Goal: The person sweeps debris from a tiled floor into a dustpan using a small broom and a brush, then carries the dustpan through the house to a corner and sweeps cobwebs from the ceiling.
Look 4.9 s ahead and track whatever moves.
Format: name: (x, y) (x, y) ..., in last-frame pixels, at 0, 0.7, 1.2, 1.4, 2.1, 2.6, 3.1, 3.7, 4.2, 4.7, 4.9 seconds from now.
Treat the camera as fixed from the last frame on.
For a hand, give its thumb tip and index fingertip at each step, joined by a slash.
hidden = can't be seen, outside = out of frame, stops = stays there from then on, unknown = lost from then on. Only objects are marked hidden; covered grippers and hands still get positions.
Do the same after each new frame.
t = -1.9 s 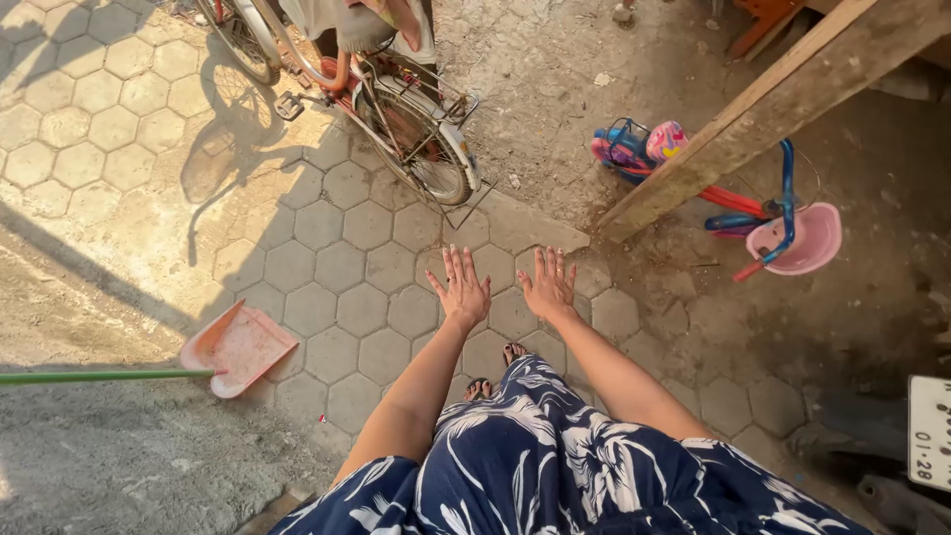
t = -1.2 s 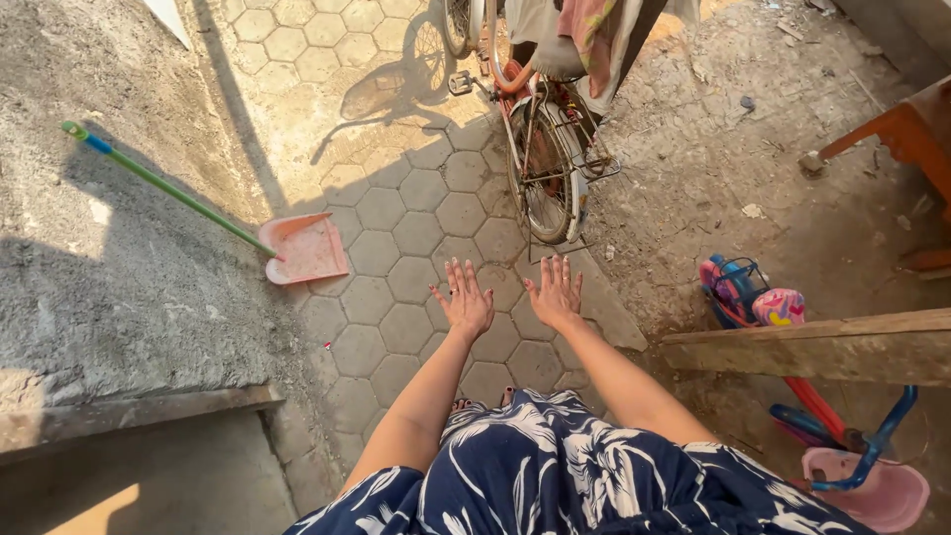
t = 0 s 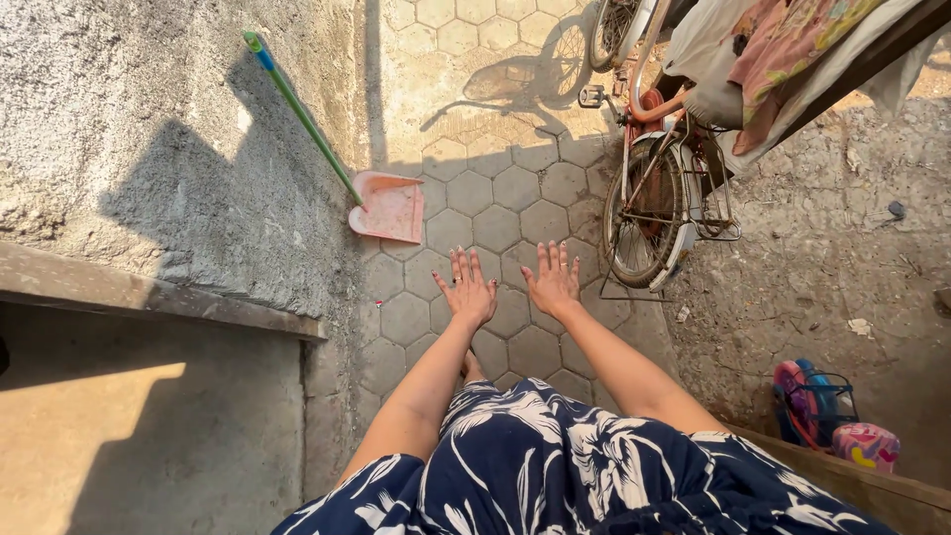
pink dustpan with long green handle: (385, 207) (385, 207) (385, 207) (385, 207) (385, 207) (385, 207) (385, 207) (317, 102) (318, 97) (331, 81) (335, 83)
left hand: (492, 281)/(470, 250) (436, 205)/(415, 176) (435, 195)/(413, 170) (430, 176)/(408, 152) (419, 95)/(386, 79) (355, 100)/(316, 95) (285, 60)/(244, 54) (264, 44)/(242, 30) (272, 31)/(261, 26) (281, 10)/outside outside
right hand: (524, 270)/(542, 244) (468, 196)/(488, 173) (449, 174)/(466, 153) (453, 156)/(470, 136) (441, 73)/(451, 52) (379, 74)/(379, 51) (305, 69)/(307, 38) (274, 62)/(277, 59) (293, 69)/(298, 62) (298, 51)/(305, 50) (296, 47)/(302, 44)

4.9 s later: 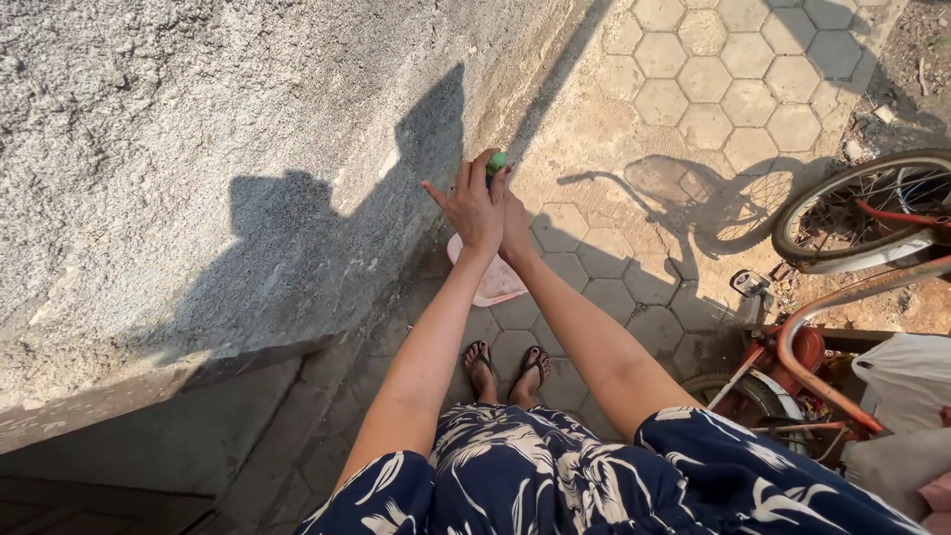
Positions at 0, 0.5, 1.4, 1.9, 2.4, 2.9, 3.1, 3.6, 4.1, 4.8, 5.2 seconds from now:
pink dustpan with long green handle: (492, 273) (513, 264) (484, 265) (475, 292) (456, 330) (424, 387) (409, 413) (388, 452) (394, 454) (365, 472) (351, 497)
left hand: (503, 170)/(494, 153) (510, 233)/(502, 209) (467, 268)/(429, 242) (457, 324)/(414, 310) (448, 399)/(400, 399) (395, 499)/(345, 509) outside outside outside outside outside
right hand: (478, 192)/(487, 182) (515, 232)/(522, 222) (478, 265)/(481, 254) (469, 316)/(469, 302) (455, 381)/(452, 365) (398, 481)/(395, 464) (368, 529)/(365, 510) outside outside outside outside

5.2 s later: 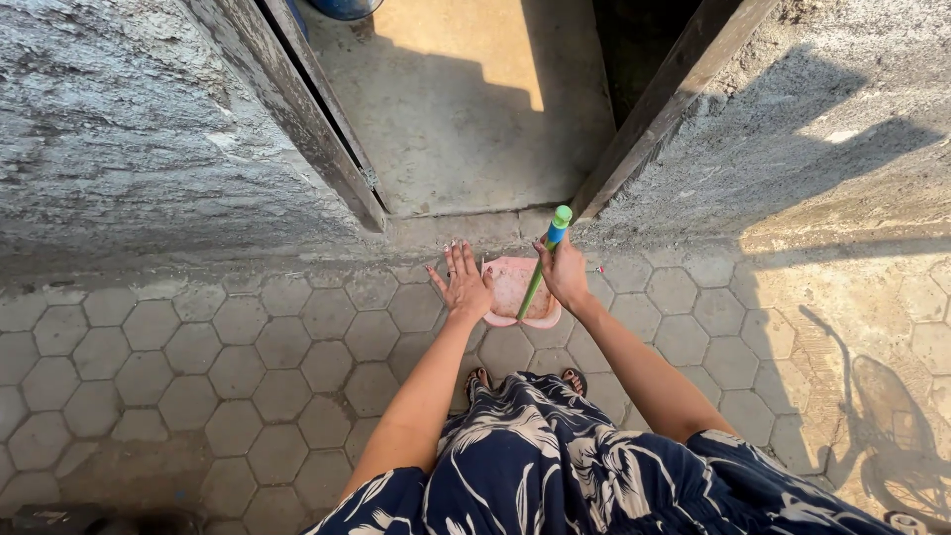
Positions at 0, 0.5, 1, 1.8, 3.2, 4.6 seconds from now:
pink dustpan with long green handle: (520, 290) (500, 293) (499, 249) (506, 121) outside outside
left hand: (487, 274)/(461, 244) (475, 269)/(447, 240) (473, 251)/(444, 224) (483, 145)/(455, 122) outside outside
right hand: (539, 245)/(548, 239) (512, 248)/(522, 241) (525, 186)/(536, 179) (528, 70)/(537, 65) outside outside

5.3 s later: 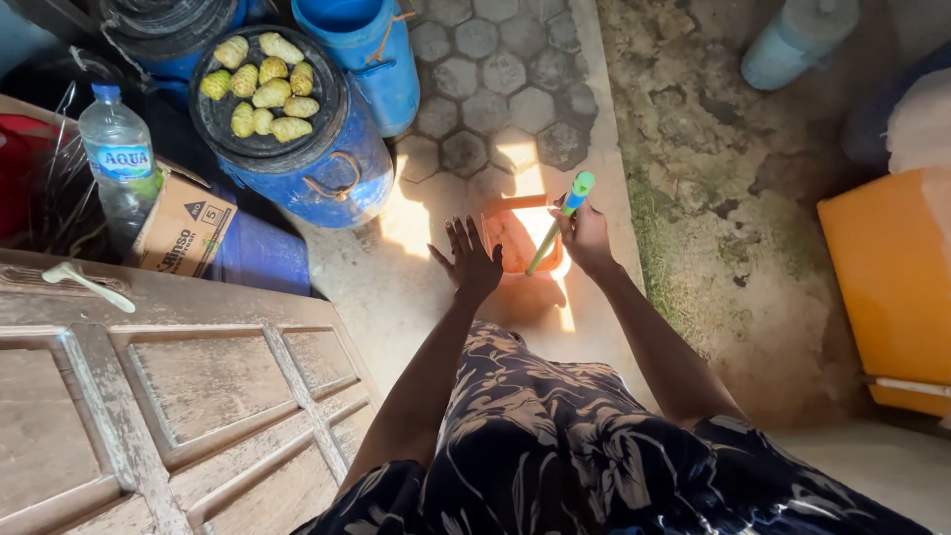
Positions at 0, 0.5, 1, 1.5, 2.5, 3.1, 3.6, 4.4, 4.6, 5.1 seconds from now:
pink dustpan with long green handle: (526, 239) (531, 158) (516, 84) (492, 35) outside outside outside outside outside outside
left hand: (498, 248)/(466, 217) (498, 173)/(469, 141) (482, 98)/(452, 69) (463, 57)/(433, 33) outside outside outside outside outside outside
right hand: (557, 212)/(564, 203) (555, 133)/(562, 127) (536, 52)/(542, 45) (516, 0)/outside outside outside outside outside outside outside

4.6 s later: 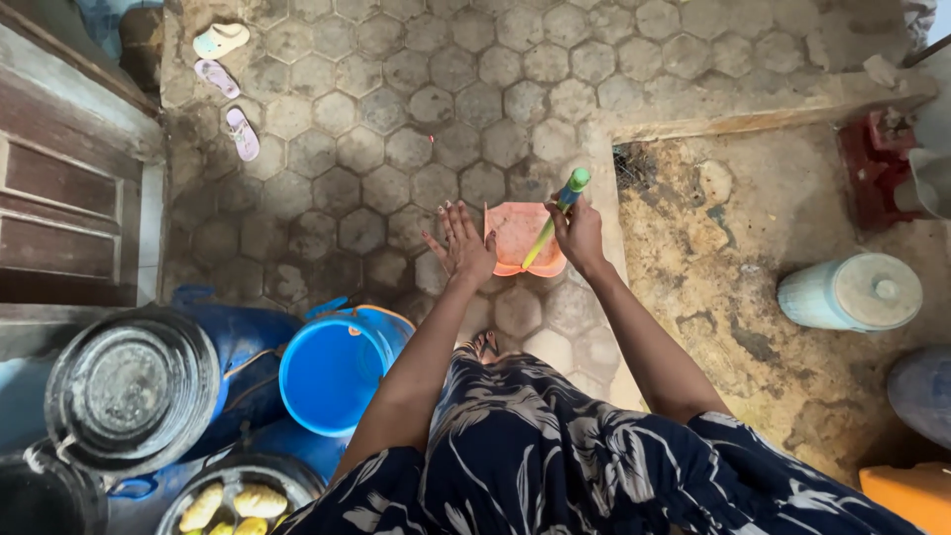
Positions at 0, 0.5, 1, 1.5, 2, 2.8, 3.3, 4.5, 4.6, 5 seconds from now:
pink dustpan with long green handle: (526, 239) (526, 196) (535, 137) (556, 65) (573, 35) outside outside outside outside outside
left hand: (491, 235)/(456, 203) (493, 203)/(458, 172) (494, 123)/(459, 96) (526, 83)/(496, 55) (537, 49)/(505, 24) outside outside outside outside outside
right hand: (551, 206)/(559, 196) (552, 161)/(559, 150) (561, 90)/(567, 81) (581, 29)/(589, 22) (593, 2)/outside outside outside outside outside outside

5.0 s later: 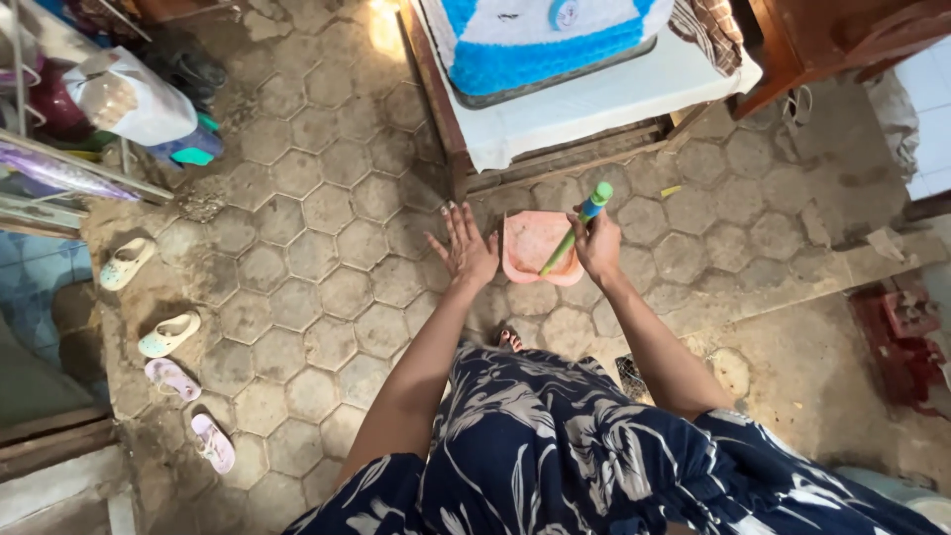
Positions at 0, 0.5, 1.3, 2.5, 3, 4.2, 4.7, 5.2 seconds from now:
pink dustpan with long green handle: (542, 248) (580, 225) (652, 224) (731, 202) (818, 185) (927, 185) outside outside
left hand: (494, 235)/(460, 205) (547, 212)/(523, 173) (654, 187)/(661, 138) (695, 183)/(712, 143) (778, 170)/(796, 130) (891, 164)/(911, 122) (946, 125)/outside outside
right hand: (572, 216)/(581, 208) (613, 198)/(625, 193) (703, 205)/(716, 210) (782, 209)/(795, 211) (874, 192)/(888, 195) outside outside outside

